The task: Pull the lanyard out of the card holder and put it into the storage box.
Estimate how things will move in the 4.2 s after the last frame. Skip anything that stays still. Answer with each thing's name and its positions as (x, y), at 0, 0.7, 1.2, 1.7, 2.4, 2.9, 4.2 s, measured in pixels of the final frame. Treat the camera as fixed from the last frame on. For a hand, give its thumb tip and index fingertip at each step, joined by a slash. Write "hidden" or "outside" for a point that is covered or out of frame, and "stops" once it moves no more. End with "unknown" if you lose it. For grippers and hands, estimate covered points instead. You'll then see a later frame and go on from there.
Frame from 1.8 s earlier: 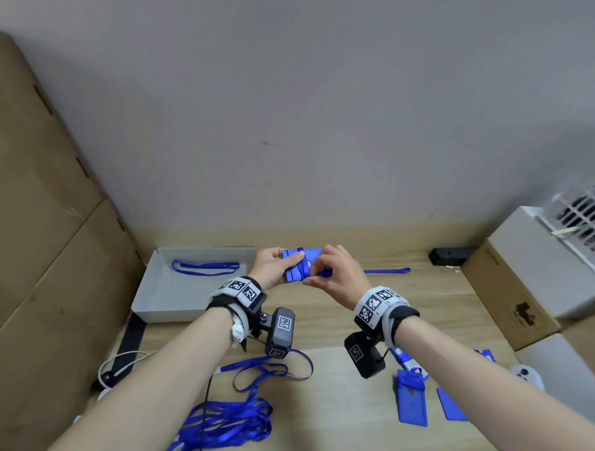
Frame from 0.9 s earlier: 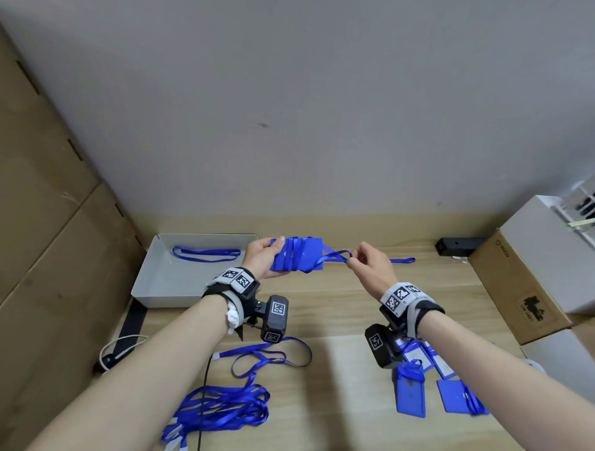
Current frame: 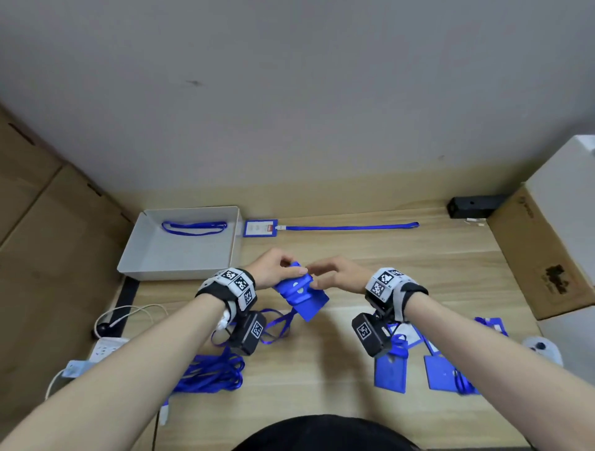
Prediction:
blue card holder: (302, 293) (280, 253) (307, 280) (301, 303) (277, 287) (297, 333) (300, 350)
blue lanyard with white clip: (293, 298) (312, 276) (338, 264) (332, 269) (322, 267) (339, 300) (368, 297)
left hand: (305, 270)/(295, 277) (266, 238)/(266, 250) (291, 274)/(288, 273) (281, 294)/(291, 270) (273, 294)/(271, 291) (311, 322)/(298, 321) (312, 330)/(311, 327)
right hand: (312, 287)/(302, 276) (330, 278)/(352, 294) (365, 252)/(372, 274) (370, 248)/(372, 266) (363, 251)/(368, 270) (376, 284)/(383, 298) (321, 328)/(328, 331)

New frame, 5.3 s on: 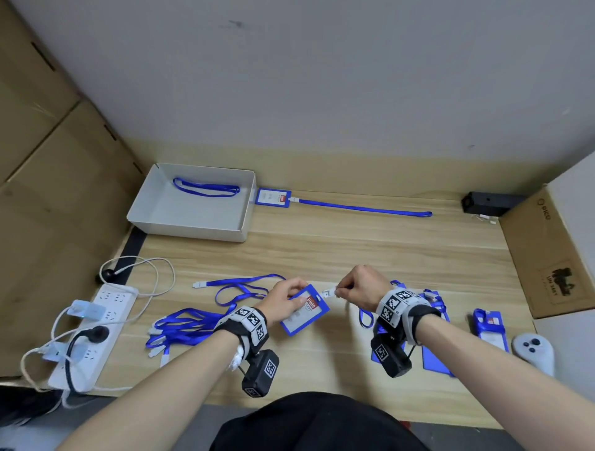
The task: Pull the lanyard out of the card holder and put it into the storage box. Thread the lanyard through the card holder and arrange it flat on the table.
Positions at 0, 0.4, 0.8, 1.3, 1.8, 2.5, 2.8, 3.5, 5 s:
blue card holder: (304, 310) (302, 319) (292, 312) (290, 307) stops
blue lanyard with white clip: (366, 314) (366, 317) (360, 307) (356, 302) (340, 236) (330, 245) (340, 270) (343, 277) (215, 194)
left hand: (303, 299)/(309, 292) (307, 304)/(311, 300) (301, 292)/(307, 289) (310, 269)/(312, 272) (280, 193)/(282, 199) (276, 197)/(277, 199) (320, 274)/(319, 270) (323, 266)/(322, 264) (170, 184)/(175, 182)
right hand: (338, 291)/(337, 295) (343, 294)/(338, 299) (339, 286)/(336, 293) (340, 276)/(337, 287) (348, 235)/(336, 230) (325, 208)/(330, 228) (358, 266)/(365, 278) (362, 269)/(369, 273) (237, 186)/(234, 186)

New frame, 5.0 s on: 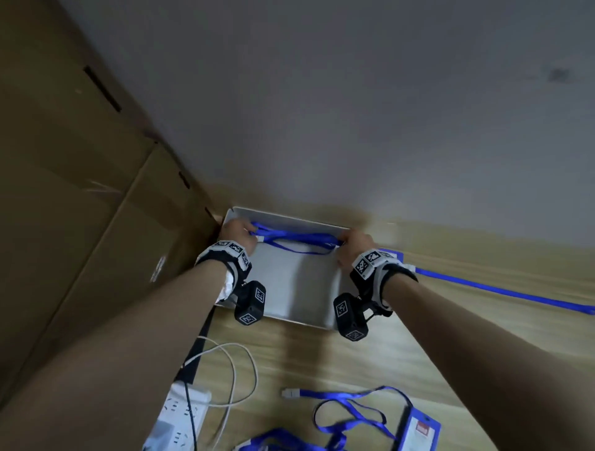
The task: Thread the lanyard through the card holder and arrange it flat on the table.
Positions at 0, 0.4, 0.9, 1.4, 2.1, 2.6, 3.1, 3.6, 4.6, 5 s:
blue lanyard with white clip: (294, 238) (304, 247) (293, 245) stops
blue lanyard with white clip: (349, 408) (349, 408) (316, 401) (357, 438) (505, 403) outside outside outside outside outside
left hand: (250, 240)/(255, 234) (291, 251)/(297, 244) (283, 384)/(291, 382) (335, 425)/(332, 425) (441, 398)/(439, 404) (500, 416)/(510, 421) (519, 429)/(522, 427) (521, 412)/(522, 412) (536, 416)/(526, 399) (531, 426)/(513, 381)
right hand: (342, 253)/(334, 248) (350, 276)/(341, 275) (318, 415)/(315, 389) (353, 433)/(359, 440) (557, 393)/(571, 423) (554, 422)/(544, 409) (537, 422)/(548, 440) (552, 429)/(551, 437) (548, 430)/(546, 443) (562, 439)/(548, 438)

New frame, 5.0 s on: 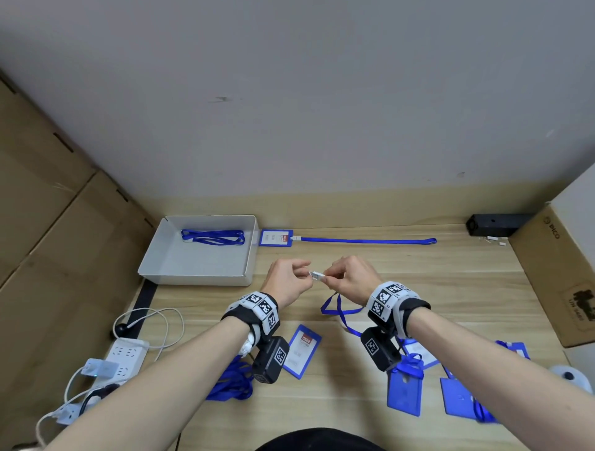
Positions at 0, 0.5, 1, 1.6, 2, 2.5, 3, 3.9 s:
blue card holder: (300, 352) (302, 351) (311, 352) (306, 330) (303, 331) (303, 323) (297, 321) (280, 258)
blue lanyard with white clip: (338, 309) (358, 318) (364, 324) (357, 330) (357, 329) (363, 322) (358, 321) (343, 316)
left hand: (312, 278)/(310, 261) (305, 341)/(298, 328) (308, 347)/(308, 340) (303, 327)/(306, 324) (305, 320)/(308, 320) (302, 310)/(303, 308) (298, 309)/(298, 310) (276, 276)/(281, 269)
right hand: (321, 275)/(329, 287) (336, 338)/(339, 344) (333, 339)/(336, 342) (320, 320)/(320, 324) (324, 318)/(323, 323) (328, 319)/(322, 325) (322, 312)/(318, 318) (297, 256)/(296, 264)

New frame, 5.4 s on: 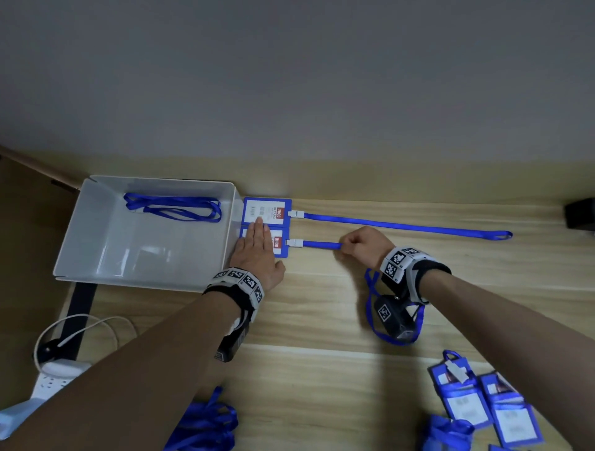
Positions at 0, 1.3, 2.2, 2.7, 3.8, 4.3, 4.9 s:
blue lanyard with white clip: (372, 284) (394, 257) (365, 253) (379, 257) (391, 256) (391, 260) (406, 261)
left hand: (279, 261)/(263, 226) (344, 277)/(332, 241) (345, 278)/(330, 240) (344, 278)/(330, 239) (341, 280)/(332, 240) (342, 282)/(333, 241) (346, 281)/(332, 242)
right hand: (342, 248)/(341, 259) (460, 253)/(453, 260) (362, 240)/(375, 247) (374, 246)/(377, 258) (379, 254)/(387, 256) (398, 257)/(408, 284) (469, 257)/(479, 275)

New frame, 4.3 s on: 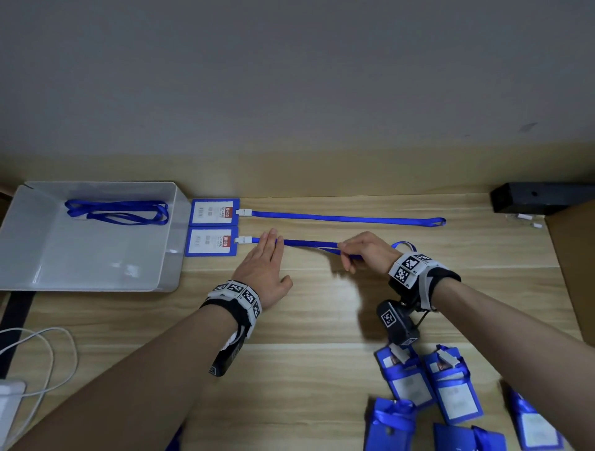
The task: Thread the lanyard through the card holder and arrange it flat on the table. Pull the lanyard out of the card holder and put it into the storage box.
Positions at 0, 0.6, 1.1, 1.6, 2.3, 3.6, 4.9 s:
blue lanyard with white clip: (325, 245) (347, 246) (367, 251) (370, 250) (366, 251) (402, 327) (402, 327)
blue card holder wrapped in lanyard: (405, 378) (405, 378) (405, 378) (405, 378) (405, 378) (387, 362) (244, 327)
left hand: (289, 274)/(280, 235) (293, 274)/(280, 237) (294, 275)/(279, 237) (294, 276)/(280, 237) (289, 274)/(280, 236) (368, 355)/(362, 351) (237, 347)/(240, 310)
right hand: (338, 245)/(348, 270) (407, 243)/(415, 258) (443, 253)/(440, 259) (455, 247)/(456, 248) (456, 253)/(450, 254) (407, 361)/(400, 352) (245, 377)/(264, 353)

